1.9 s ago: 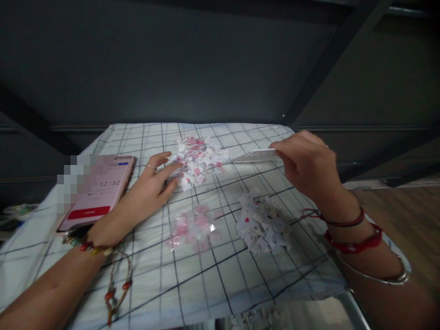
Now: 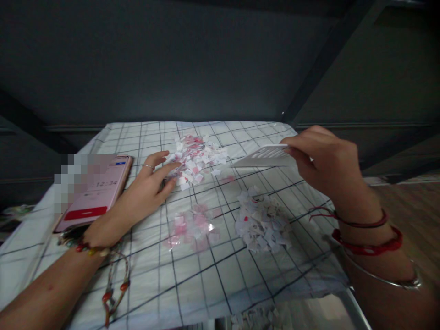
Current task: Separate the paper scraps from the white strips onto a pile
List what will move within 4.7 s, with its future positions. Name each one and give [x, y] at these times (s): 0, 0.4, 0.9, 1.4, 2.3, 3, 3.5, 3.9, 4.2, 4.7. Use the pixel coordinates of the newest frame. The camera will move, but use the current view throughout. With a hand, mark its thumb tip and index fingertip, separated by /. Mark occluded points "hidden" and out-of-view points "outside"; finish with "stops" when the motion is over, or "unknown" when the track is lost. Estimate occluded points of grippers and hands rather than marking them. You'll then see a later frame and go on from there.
white slotted plastic spatula: [268, 155] [269, 157] [260, 160] [262, 168] [251, 167] [246, 170] [240, 172] [232, 179] stops
small pink scrap: [230, 179] [230, 179] [230, 179] [225, 180] [218, 187] [219, 191] stops
right hand: [288, 149]/[276, 153] [288, 151]/[276, 152] [286, 154]/[272, 158] [296, 159]/[280, 164] [281, 160]/[263, 165] [276, 163]/[259, 168] [271, 167]/[250, 172] [264, 170]/[243, 177] [259, 172]/[239, 180] [257, 173]/[241, 178]

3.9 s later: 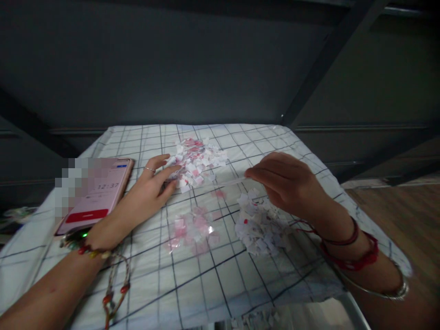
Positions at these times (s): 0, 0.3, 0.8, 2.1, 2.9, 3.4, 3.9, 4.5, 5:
white slotted plastic spatula: [232, 182] [230, 181] [230, 183] [242, 169] [259, 176] [239, 190] [233, 185] [239, 170] [253, 172]
small pink scrap: [219, 193] [219, 193] [219, 193] [219, 193] [220, 193] [202, 207] stops
right hand: [264, 173]/[243, 180] [259, 176]/[240, 183] [257, 176]/[241, 181] [270, 166]/[252, 171] [291, 168]/[275, 176] [274, 175]/[259, 185] [260, 176]/[243, 182] [268, 165]/[249, 171] [287, 164]/[268, 171]

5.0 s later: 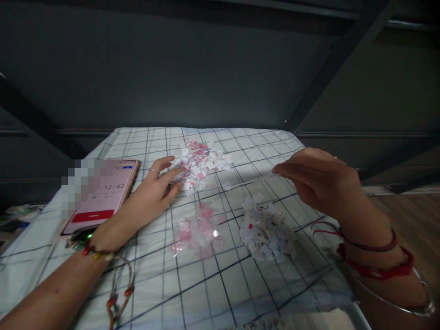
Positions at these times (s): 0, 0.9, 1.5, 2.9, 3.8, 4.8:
white slotted plastic spatula: [258, 177] [255, 179] [238, 174] [236, 179] [234, 191] [228, 190]
small white paper scrap: [228, 186] [237, 196] hidden hidden hidden hidden
right hand: [294, 169]/[274, 176] [289, 168]/[275, 177] [266, 172]/[248, 177] [266, 174]/[244, 180] [263, 185]/[248, 189] [256, 182]/[242, 186]

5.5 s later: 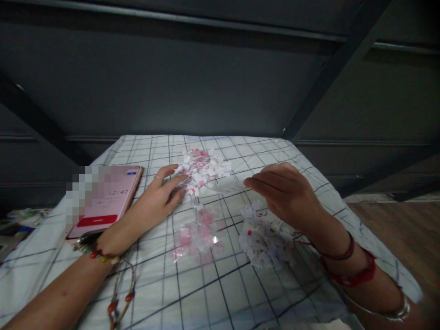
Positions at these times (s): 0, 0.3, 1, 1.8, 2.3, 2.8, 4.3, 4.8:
white slotted plastic spatula: [232, 187] [230, 196] [228, 202] [241, 192] [247, 181] [238, 183] [233, 191] [229, 194]
right hand: [261, 182]/[244, 188] [258, 189]/[244, 195] [258, 195]/[240, 201] [273, 185]/[255, 193] [279, 177]/[260, 182] [265, 179]/[247, 184] [262, 187]/[247, 192] [258, 191]/[243, 196]

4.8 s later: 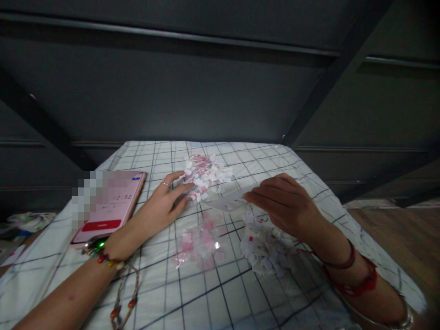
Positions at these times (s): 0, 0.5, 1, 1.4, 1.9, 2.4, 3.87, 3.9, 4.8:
white slotted plastic spatula: [232, 200] [236, 199] [233, 199] [233, 194] [232, 194] [241, 189] [237, 189] [239, 189] [233, 191]
left hand: [190, 199]/[195, 188] [192, 201]/[199, 193] [195, 207]/[203, 204] [196, 209]/[205, 203] [190, 200]/[197, 198] [190, 199]/[197, 195] [202, 212]/[204, 202] stops
right hand: [260, 197]/[245, 202] [261, 194]/[248, 202] [260, 193]/[246, 200] [262, 191]/[245, 195] [261, 190]/[247, 196] [269, 186]/[252, 191] [266, 185]/[248, 191] [268, 184]/[248, 190] [263, 188]/[245, 192]

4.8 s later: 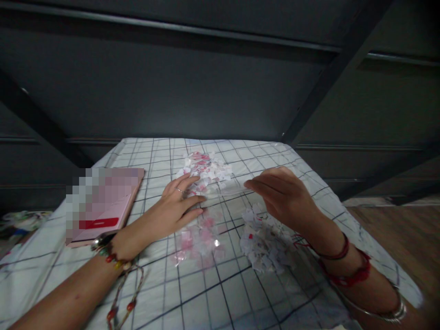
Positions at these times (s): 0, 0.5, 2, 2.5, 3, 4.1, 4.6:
white slotted plastic spatula: [233, 188] [236, 185] [236, 188] [249, 178] [248, 179] [232, 185] [240, 188]
left hand: [200, 209]/[204, 201] [198, 207]/[203, 200] [193, 201]/[200, 195] [188, 196]/[197, 193] stops
right hand: [264, 184]/[245, 189] [266, 185]/[246, 188] [266, 185]/[249, 190] [278, 177]/[257, 181] [274, 173]/[259, 178] [259, 186]/[239, 189] [266, 182]/[250, 188]

